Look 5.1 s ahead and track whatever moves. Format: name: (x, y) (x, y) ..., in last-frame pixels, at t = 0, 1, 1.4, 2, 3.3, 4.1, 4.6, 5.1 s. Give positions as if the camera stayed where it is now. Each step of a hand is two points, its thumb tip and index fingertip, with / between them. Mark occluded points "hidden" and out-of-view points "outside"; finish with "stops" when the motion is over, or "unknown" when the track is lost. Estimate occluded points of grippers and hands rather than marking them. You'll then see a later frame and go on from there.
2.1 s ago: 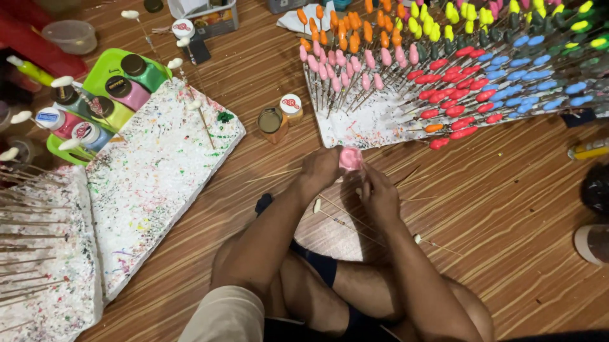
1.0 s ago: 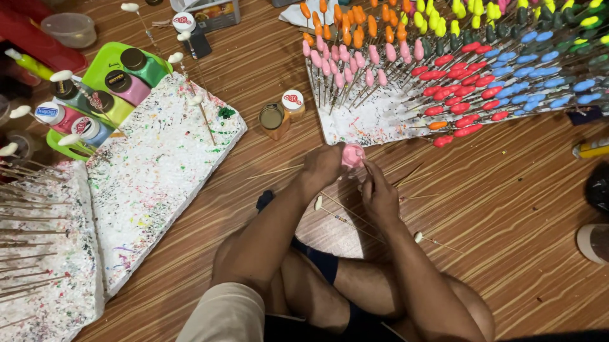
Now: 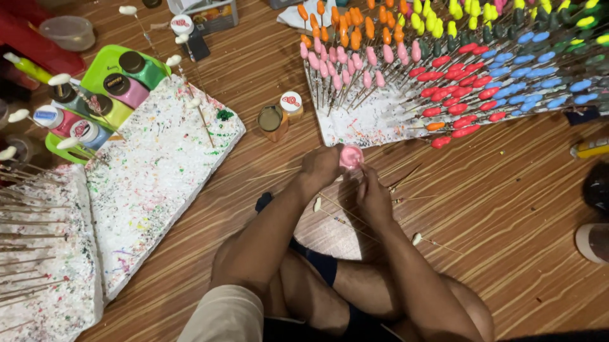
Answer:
left hand: (344, 169)/(341, 150) (336, 173)/(334, 172) (339, 171)/(337, 148) (340, 171)/(338, 157) stops

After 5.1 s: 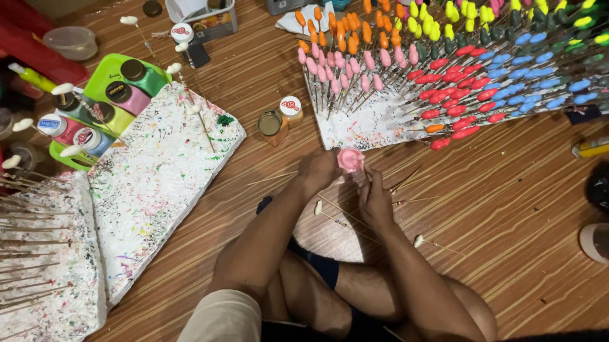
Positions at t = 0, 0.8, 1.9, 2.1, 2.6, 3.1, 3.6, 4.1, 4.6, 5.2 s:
stick with pink float: (362, 169) (393, 178) (396, 106) (391, 96) (385, 90) (379, 89) (377, 90) (376, 88) (381, 96) (381, 96)
left hand: (342, 171)/(340, 158) (336, 170)/(333, 158) (335, 169)/(337, 142) (332, 156)/(335, 133) (328, 156)/(331, 136) (328, 156)/(332, 135) (328, 156)/(331, 135) (331, 157)/(333, 135) (315, 166)/(313, 150) (319, 201)/(322, 179)
right hand: (364, 181)/(363, 169) (384, 173)/(383, 162) (391, 109)/(392, 103) (387, 102)/(388, 95) (383, 94)/(383, 89) (379, 95)/(379, 89) (377, 95)/(376, 90) (377, 94)/(378, 86) (390, 147)/(391, 138) (401, 209)/(401, 201)

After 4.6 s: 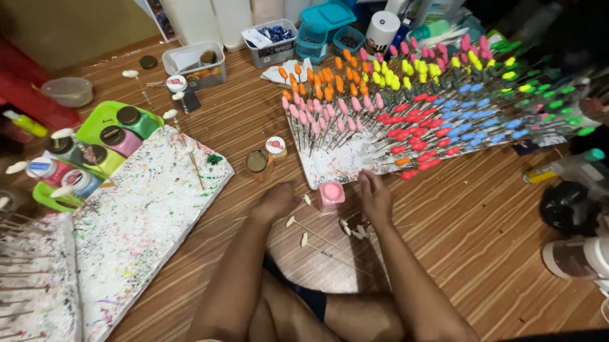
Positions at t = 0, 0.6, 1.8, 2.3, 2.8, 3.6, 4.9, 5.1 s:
stick with white float: (301, 201) (301, 201) (301, 201) (301, 201) (301, 201) (301, 201) (313, 177) (334, 215)
left hand: (298, 199)/(295, 186) (303, 230)/(304, 210) (307, 245)/(309, 223) (330, 247)/(336, 223) (301, 242)/(306, 219) (291, 220)/(292, 206) (313, 180)/(314, 176) (328, 199)/(331, 193)
right hand: (362, 178)/(362, 171) (376, 233)/(376, 226) (388, 242)/(386, 239) (384, 243)/(384, 238) (368, 251)/(368, 246) (369, 230)/(368, 226) (357, 208)/(354, 203) (342, 223)/(348, 206)

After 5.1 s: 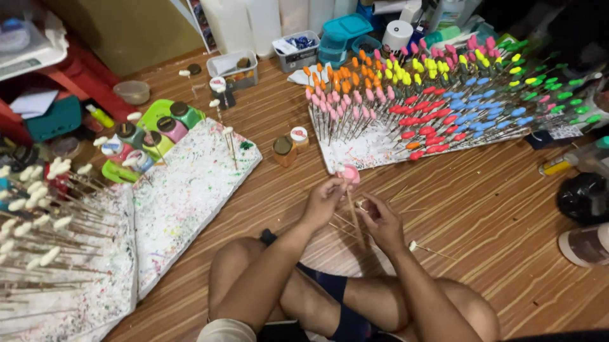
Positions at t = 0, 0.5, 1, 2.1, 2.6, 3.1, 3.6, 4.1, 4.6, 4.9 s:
stick with white float: (350, 201) (375, 192) (366, 188) (372, 189) (379, 204) (360, 197) (360, 191) (361, 186) stops
left hand: (345, 186)/(348, 181) (350, 207)/(353, 205) (350, 203)/(351, 203) (353, 194)/(355, 195) (359, 189)/(361, 191) (356, 193)/(361, 194) (345, 194)/(337, 201) (343, 192)/(339, 175) stops
right hand: (357, 212)/(364, 195) (373, 189)/(365, 185) (360, 183)/(356, 187) (366, 185)/(361, 182) (383, 203)/(377, 205) (355, 199)/(356, 183) (365, 198)/(360, 186) stops

